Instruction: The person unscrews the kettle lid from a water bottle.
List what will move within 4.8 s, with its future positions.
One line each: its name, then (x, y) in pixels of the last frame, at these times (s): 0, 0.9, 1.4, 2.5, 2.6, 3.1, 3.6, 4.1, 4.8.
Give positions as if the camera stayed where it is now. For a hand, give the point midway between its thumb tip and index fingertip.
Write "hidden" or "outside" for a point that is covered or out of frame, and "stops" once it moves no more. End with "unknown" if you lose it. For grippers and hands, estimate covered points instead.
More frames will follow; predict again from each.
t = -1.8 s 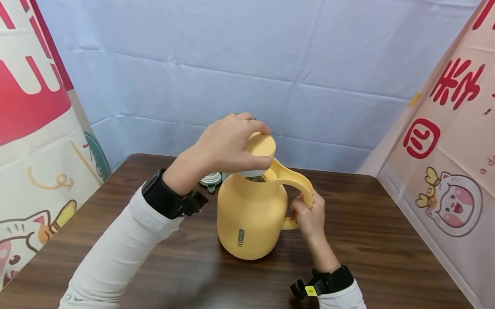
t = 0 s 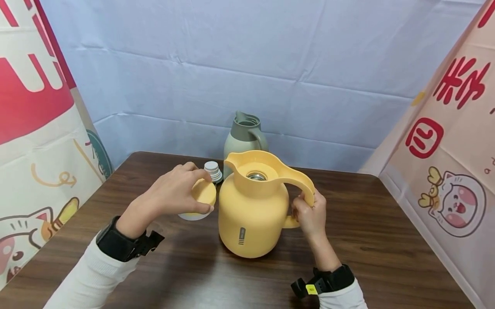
yellow and white kettle lid: (198, 199) (196, 220) (192, 228) (198, 226) (198, 226) (195, 226) (196, 228) (198, 226) (201, 230)
left hand: (217, 197) (216, 218) (214, 223) (215, 218) (213, 220) (200, 228) (201, 226) (202, 225) (206, 231)

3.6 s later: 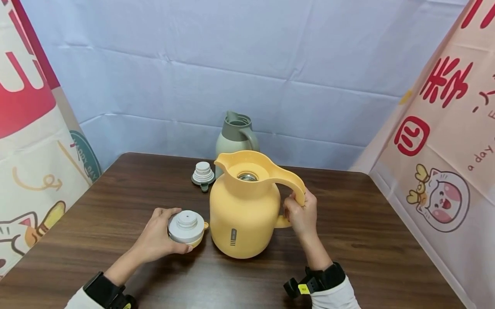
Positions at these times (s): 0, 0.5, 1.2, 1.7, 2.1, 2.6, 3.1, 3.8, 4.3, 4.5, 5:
yellow thermos kettle: (244, 211) (244, 211) (245, 211) (244, 211) (249, 212) (267, 210) (285, 206) (308, 190) (314, 178) (315, 174) (317, 167)
yellow and white kettle lid: (187, 229) (189, 228) (193, 231) (193, 232) (199, 230) (215, 223) (231, 217) (251, 209) (261, 201) (266, 196) (271, 189)
left hand: (192, 227) (194, 227) (197, 232) (195, 232) (201, 231) (217, 224) (234, 219) (253, 211) (263, 200) (267, 194) (275, 189)
right hand: (295, 202) (294, 203) (294, 202) (294, 202) (301, 202) (319, 202) (338, 201) (359, 192) (363, 181) (363, 177) (362, 170)

